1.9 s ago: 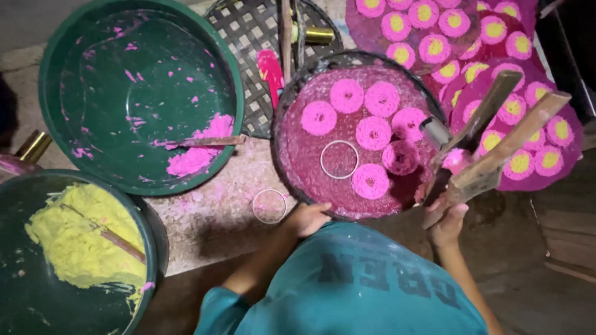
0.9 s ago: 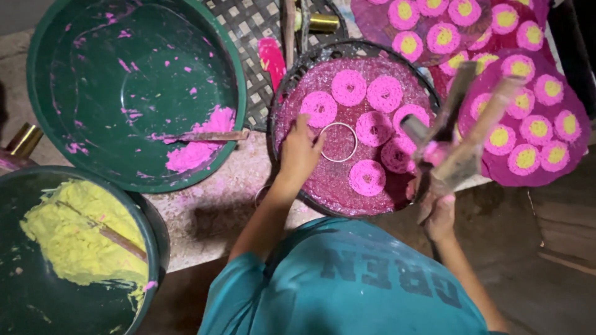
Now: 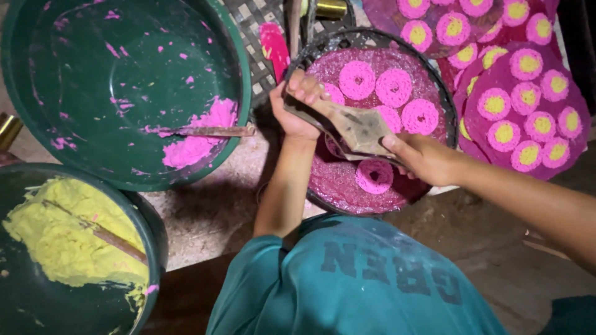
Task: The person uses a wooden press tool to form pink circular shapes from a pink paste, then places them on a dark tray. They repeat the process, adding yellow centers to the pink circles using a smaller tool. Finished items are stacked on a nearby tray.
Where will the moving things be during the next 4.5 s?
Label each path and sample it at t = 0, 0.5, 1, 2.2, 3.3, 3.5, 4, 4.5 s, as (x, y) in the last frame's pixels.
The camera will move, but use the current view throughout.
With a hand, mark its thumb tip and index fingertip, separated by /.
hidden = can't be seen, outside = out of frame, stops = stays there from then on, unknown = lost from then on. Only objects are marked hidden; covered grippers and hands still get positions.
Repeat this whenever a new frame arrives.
wooden press with silver tube: (354, 130) (352, 118) (361, 111) (448, 132) (466, 139) (434, 148) outside outside
thin white ring: (343, 141) (343, 141) (343, 141) (345, 138) (332, 169) (342, 174) (335, 180) (335, 180)
left hand: (282, 85)/(292, 90) (277, 66)/(288, 76) (289, 65)/(300, 72) (353, 157)/(325, 114) (348, 191)/(321, 149) (376, 200)/(345, 148) outside/(415, 312) (192, 298)/(204, 280)
right hand: (387, 139)/(398, 164) (379, 133)/(386, 138) (395, 124)/(404, 136) (468, 180)/(434, 162) (487, 181)/(446, 163) (433, 207)/(431, 180) outside/(480, 291) outside

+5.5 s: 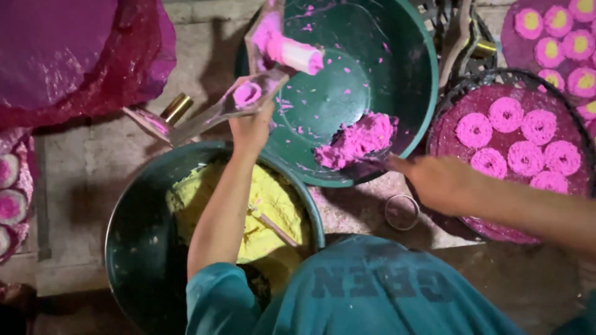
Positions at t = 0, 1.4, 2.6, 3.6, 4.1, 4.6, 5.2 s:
wooden press with silver tube: (256, 84) (369, 131) (354, 139) (320, 85) (314, 79) (406, 109) (540, 273)
wooden spatula with pink paste: (382, 163) (439, 148) (448, 179) (361, 144) (362, 139) (394, 115) (394, 115)
left hand: (272, 99)/(263, 86) (364, 151)/(362, 121) (353, 143)/(354, 114) (330, 100)/(322, 72) (327, 94)/(317, 68) (372, 151)/(379, 143) (510, 253)/(515, 232)
right hand: (423, 180)/(389, 155) (415, 172)/(408, 153) (441, 201)/(431, 176) (379, 176)/(374, 144) (384, 166)/(378, 137) (511, 127)/(516, 56) outside

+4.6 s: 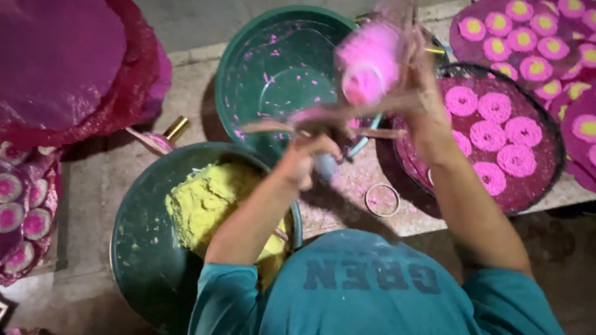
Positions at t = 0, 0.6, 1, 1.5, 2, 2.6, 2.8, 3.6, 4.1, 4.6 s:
wooden press with silver tube: (349, 102) (486, 218) (571, 145) (554, 149) (511, 134) (507, 125) (501, 123) (500, 121) (517, 108) (570, 135)
left hand: (333, 144)/(341, 139) (459, 215)/(461, 196) (506, 186)/(517, 145) (466, 118)/(493, 95) (420, 106)/(431, 94) (418, 104)/(430, 95) (417, 93)/(428, 89) (419, 90)/(436, 80) (430, 160)/(430, 140) (465, 186)/(442, 137)
right hand: (418, 98)/(416, 48) (518, 247)/(547, 233) outside/(557, 166) (595, 175)/(553, 197) (542, 145)/(525, 172) (537, 142)/(531, 165) (525, 142)/(517, 162) (527, 139)/(515, 158) (551, 140)/(513, 146) (587, 179)/(541, 168)

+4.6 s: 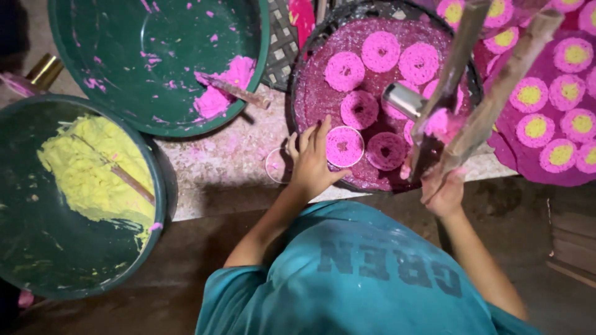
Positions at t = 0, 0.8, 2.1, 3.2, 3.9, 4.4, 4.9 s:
wooden press with silver tube: (452, 126) (462, 103) outside (271, 7) stops
wooden press with brass tube: hidden hidden outside (357, 116) (378, 89) (371, 82) (357, 59)
thin white ring: (343, 146) (281, 165) (278, 171) stops
left hand: (350, 173)/(325, 118) (294, 178)/(249, 148) (251, 164)/(232, 145) (298, 54)/(305, 74) (313, 17)/(322, 40) (317, 18)/(321, 38) outside/(307, 7)
right hand: (468, 170)/(434, 151) (467, 144)/(426, 122) outside (386, 129)/(383, 139) (416, 98)/(422, 121) (399, 92)/(403, 103) (382, 65)/(387, 81)

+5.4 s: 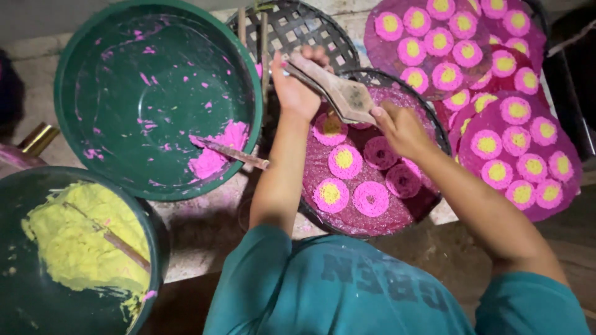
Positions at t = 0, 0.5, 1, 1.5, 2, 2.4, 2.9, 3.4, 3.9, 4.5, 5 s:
wooden press with brass tube: (346, 99) (374, 80) (384, 235) outside (168, 265) outside outside outside outside (164, 207) (248, 159)
wooden spatula with yellow paste: (114, 239) (114, 239) (114, 239) (114, 239) (114, 239) (114, 239) (108, 244) (104, 266) (148, 270) (233, 194) (342, 258)
left hand: (284, 60)/(302, 63) (318, 112)/(305, 93) (449, 280)/(461, 263) outside outside/(135, 319) outside outside outside outside (123, 252)/(103, 198) (229, 199)/(233, 167)
right hand: (374, 109)/(381, 122) (403, 102)/(400, 117) (490, 286)/(500, 236) outside (219, 252)/(193, 259) (111, 223)/(81, 204) (84, 278)/(84, 257) (97, 270)/(72, 274) (126, 289)/(127, 286) (234, 222)/(218, 194) (335, 308)/(316, 266)

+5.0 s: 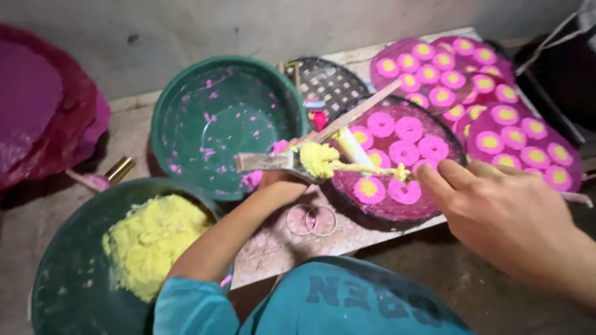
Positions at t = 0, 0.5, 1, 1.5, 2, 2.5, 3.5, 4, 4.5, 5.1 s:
wooden press with brass tube: (315, 156) (340, 153) (319, 126) (316, 116) (296, 114) (173, 110) (477, 231) (500, 171) (455, 168) (436, 160)
wooden spatula with yellow paste: (428, 177) (452, 180) (437, 163) (360, 178) (349, 158) (232, 241) (223, 221) stops
left hand: (319, 171)/(319, 147) (351, 164)/(350, 134) (344, 135)/(336, 116) (335, 125)/(310, 77) (283, 116)/(279, 77) (198, 144)/(180, 124) (463, 248)/(463, 232) (477, 202)/(482, 165) (387, 122)/(400, 123) (383, 115)/(393, 121)
right hand: (437, 195)/(417, 172) (461, 196)/(450, 176) (460, 182)/(441, 161) (378, 187)/(372, 170) (360, 173)/(354, 157) (265, 247)/(236, 243) (526, 254)/(555, 233) (568, 184)/(495, 193) (492, 173)/(479, 204) (467, 174)/(457, 193)

